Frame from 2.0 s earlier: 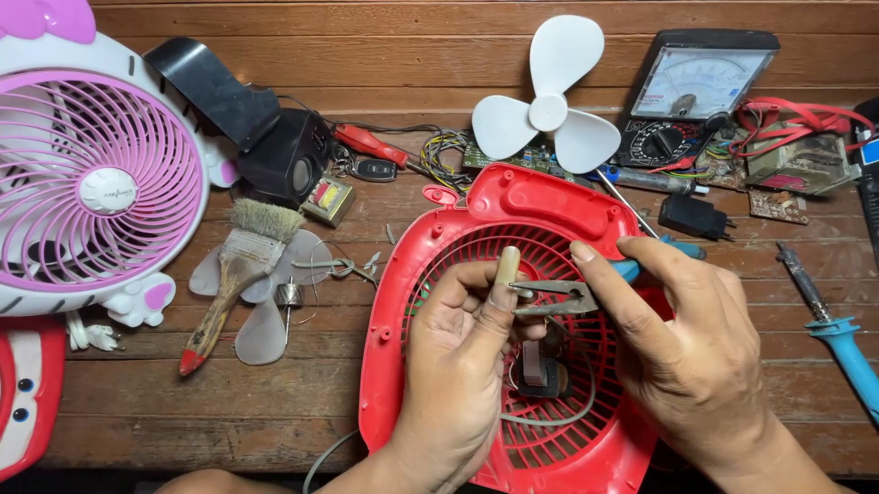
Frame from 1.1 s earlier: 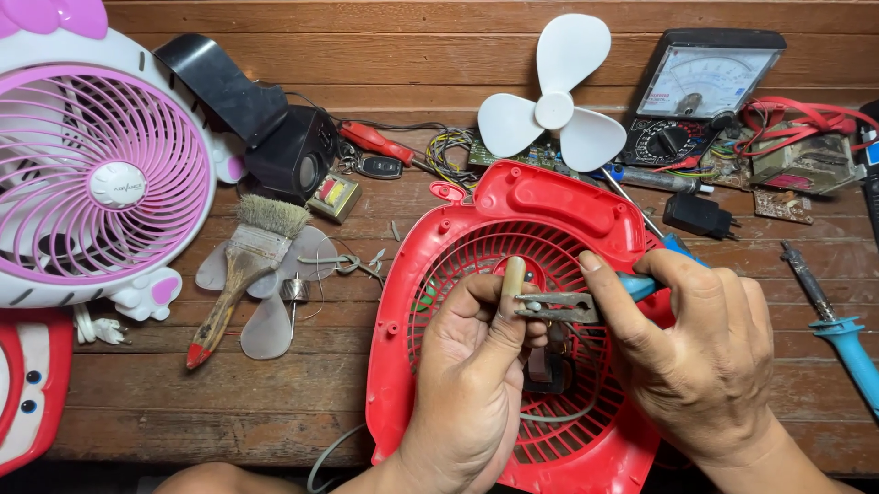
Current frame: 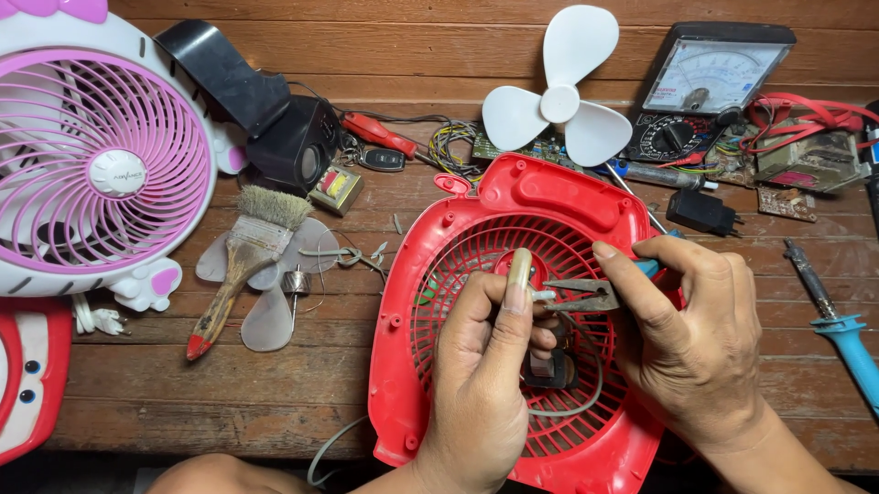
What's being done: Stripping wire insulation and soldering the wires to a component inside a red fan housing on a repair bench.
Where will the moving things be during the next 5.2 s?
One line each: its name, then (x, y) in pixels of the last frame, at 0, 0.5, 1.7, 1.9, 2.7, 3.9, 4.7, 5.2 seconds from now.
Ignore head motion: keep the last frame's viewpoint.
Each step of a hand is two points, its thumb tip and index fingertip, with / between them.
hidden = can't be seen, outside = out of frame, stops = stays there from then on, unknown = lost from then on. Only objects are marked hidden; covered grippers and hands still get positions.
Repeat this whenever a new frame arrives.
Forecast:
long-nose pliers with blue handles: (618, 288) (609, 296) (606, 316) (604, 316) (601, 318) (594, 322) (585, 321) (586, 329)
small white wire cap: (544, 295) (550, 303) (551, 329) (545, 329) (544, 331) (541, 333) (535, 327) (533, 327)
grey power cable: (595, 397) (594, 399) (586, 407) (579, 410) (578, 407) stops
left hand: (519, 291)/(539, 310) (527, 301)/(547, 314) (529, 318)/(549, 339) (520, 318)/(544, 334) (521, 316)/(547, 343) (514, 318)/(547, 330) (508, 313)/(543, 326) (503, 317)/(541, 331)
right hand: (637, 284)/(609, 250) (609, 295)/(600, 258) (618, 279)/(597, 273) (613, 284)/(590, 274) (613, 286)/(589, 277) (608, 291)/(585, 281) (605, 302)/(576, 280) (599, 311)/(590, 285)

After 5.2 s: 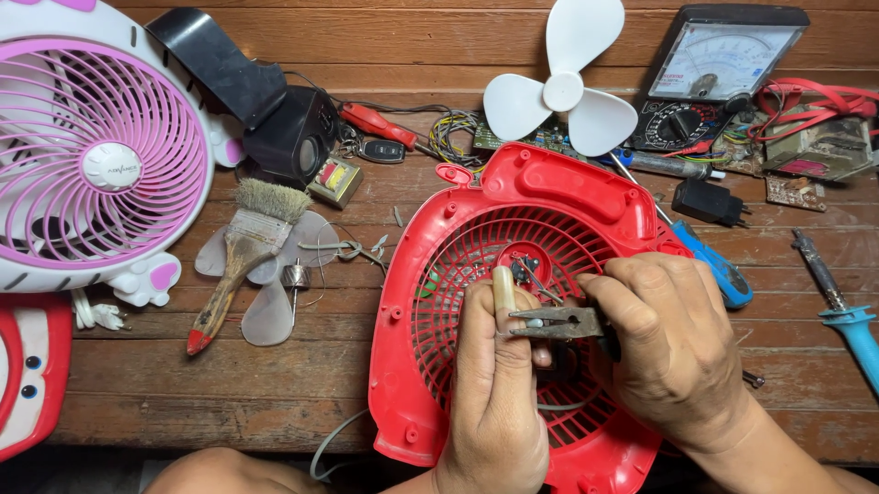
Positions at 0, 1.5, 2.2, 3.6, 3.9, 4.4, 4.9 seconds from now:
long-nose pliers with blue handles: (588, 324) (590, 302) (580, 315) (666, 323) (639, 329) (640, 309) (804, 355)
red fan housing: (525, 322) (525, 322) (525, 322) (525, 322) (523, 316) (521, 312) (504, 320)
small white wire cap: (534, 322) (528, 312) (528, 317) (554, 319) (560, 325) (574, 339) (662, 297)
grey power cable: (574, 405) (589, 398) (587, 402) (587, 358) (565, 317) (559, 301) (579, 362)
left hand: (503, 312)/(542, 326) (504, 291)/(538, 299) (506, 301)/(540, 283) (532, 292)/(533, 347) (555, 316)/(542, 362) (586, 336)/(574, 325) (686, 308)/(671, 310)
right hand: (602, 305)/(593, 278) (615, 289)/(580, 256) (598, 303)/(582, 276) (598, 327)/(601, 305) (580, 337)/(573, 336) (597, 332)/(579, 332) (745, 376)/(754, 321)

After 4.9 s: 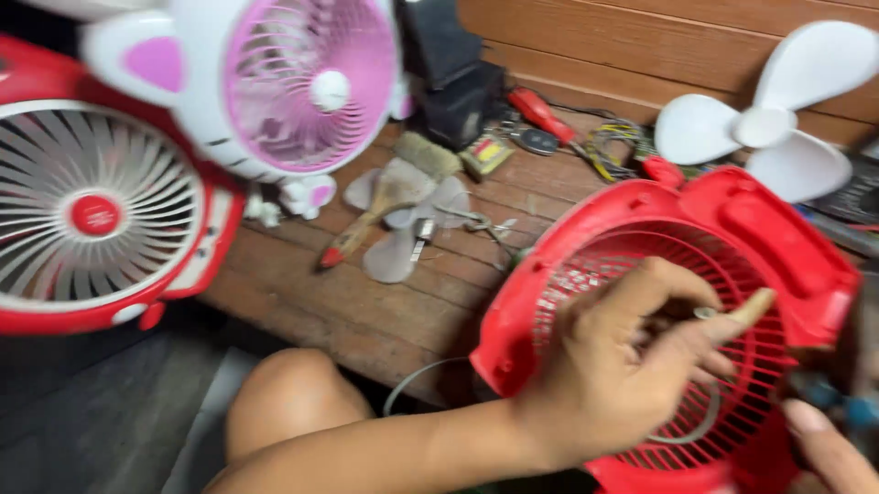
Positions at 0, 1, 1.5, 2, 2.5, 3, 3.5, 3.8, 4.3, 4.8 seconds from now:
long-nose pliers with blue handles: (831, 388) (698, 335) (701, 341) (685, 339) (669, 345) (665, 344) (664, 344) (663, 345) (659, 346) (658, 350)
small white wire cap: (705, 314) (533, 302) (517, 302) (510, 310) (501, 293) (508, 297) (507, 298) (509, 298) (515, 301) (523, 320)
left hand: (730, 327)/(714, 328) (543, 297)/(531, 296) (531, 303)/(507, 310) (525, 309)/(497, 317) (517, 291)/(494, 296) (518, 296)/(507, 296) (512, 296)/(508, 294) (516, 293)/(512, 292) (513, 305)/(524, 296) (522, 321)/(535, 315)
right hand: (767, 403)/(781, 349) (677, 370)/(687, 301) (698, 367)/(676, 325) (681, 364)/(654, 322) (664, 370)/(644, 326) (664, 368)/(645, 337) (662, 368)/(644, 342) (661, 370)/(645, 346) stops

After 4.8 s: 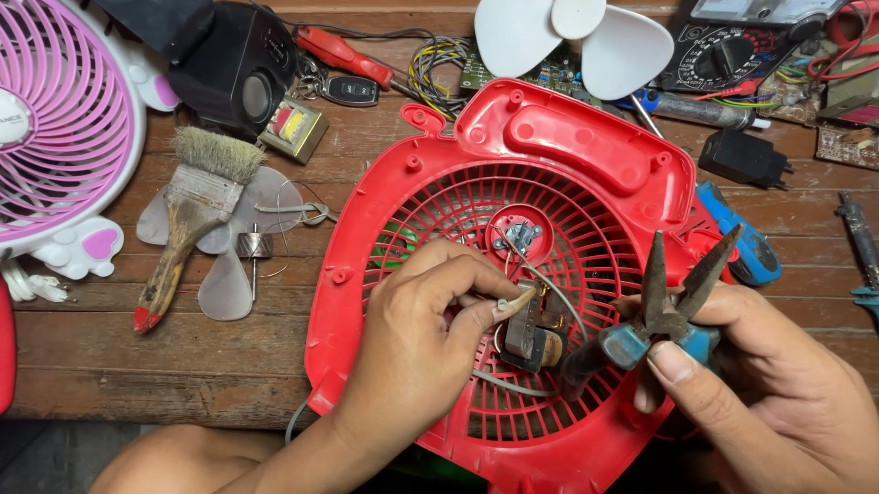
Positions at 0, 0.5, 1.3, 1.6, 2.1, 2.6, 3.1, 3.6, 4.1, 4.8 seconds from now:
long-nose pliers with blue handles: (662, 329) (661, 332) (659, 330) (659, 331) (719, 352) (810, 351) outside (751, 333) (792, 411) (792, 411)
small white wire cap: (501, 305) (507, 303) (490, 284) (484, 277) (483, 285) (505, 299) (480, 277) hidden hidden hidden
grey power cable: (584, 333) (584, 333) (584, 333) (584, 333) (584, 333) (584, 333) (584, 333) (584, 333) (584, 333) (525, 366)
left hand: (500, 306)/(515, 298) (519, 303)/(514, 300) (501, 272)/(510, 261) (478, 251)/(497, 260) (478, 259)/(498, 262) (498, 284)/(508, 272) (468, 262)/(471, 264) (467, 254)/(456, 256) (475, 240)/(460, 235) (484, 230)/(480, 228)
right hand: (661, 360)/(642, 320) (662, 361)/(640, 319) (656, 358)/(639, 323) (656, 355)/(638, 324) (729, 362)/(679, 316) (824, 343)/(768, 273) (850, 292)/(876, 230) (718, 347)/(760, 332) (728, 302)/(740, 293) (523, 263)/(515, 252)

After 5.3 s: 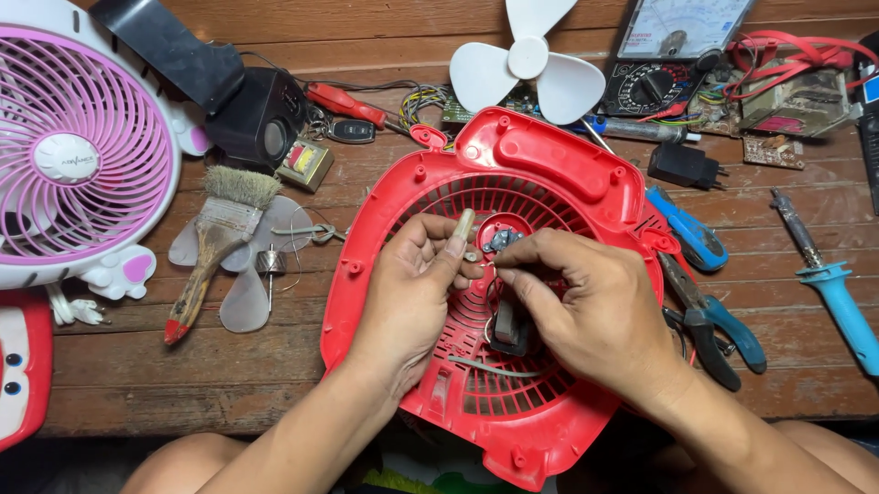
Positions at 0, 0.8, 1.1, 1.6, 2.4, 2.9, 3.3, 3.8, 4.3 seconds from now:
small white wire cap: (471, 255) (479, 264) (487, 262) (493, 261) (493, 261) (497, 265) (486, 262) (486, 259) (473, 259)
left hand: (464, 235)/(468, 235) (475, 244)/(474, 235) (480, 247)/(470, 238) (485, 251)/(474, 243) (483, 256)/(480, 258) (486, 257)/(482, 261) (475, 251)/(473, 257) (481, 240)/(477, 254) (466, 238)/(468, 253)
right hand: (507, 273)/(502, 265) (518, 271)/(510, 276) (528, 277)/(513, 276) (525, 274)/(514, 270) (520, 270)/(521, 256) (516, 278)/(516, 251) (509, 276)/(514, 257) (510, 273)/(528, 288) (513, 272)/(517, 270)

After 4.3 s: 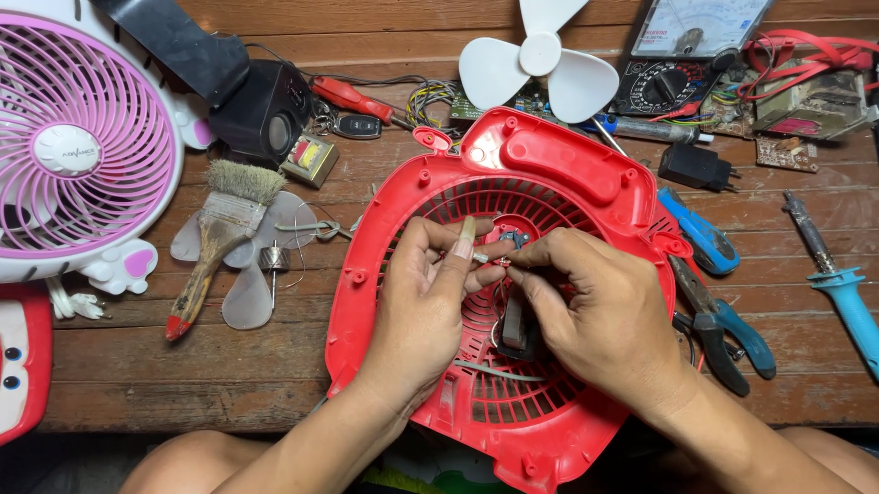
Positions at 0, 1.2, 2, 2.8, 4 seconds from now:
left hand: (473, 235)/(474, 250) (491, 256)/(478, 288) (472, 253)/(485, 218) (493, 248)/(516, 265) (506, 251)/(505, 281)
right hand: (520, 271)/(524, 268) (515, 285)/(505, 270) (523, 273)/(518, 272) (527, 262)/(511, 245) (524, 263)/(525, 244)

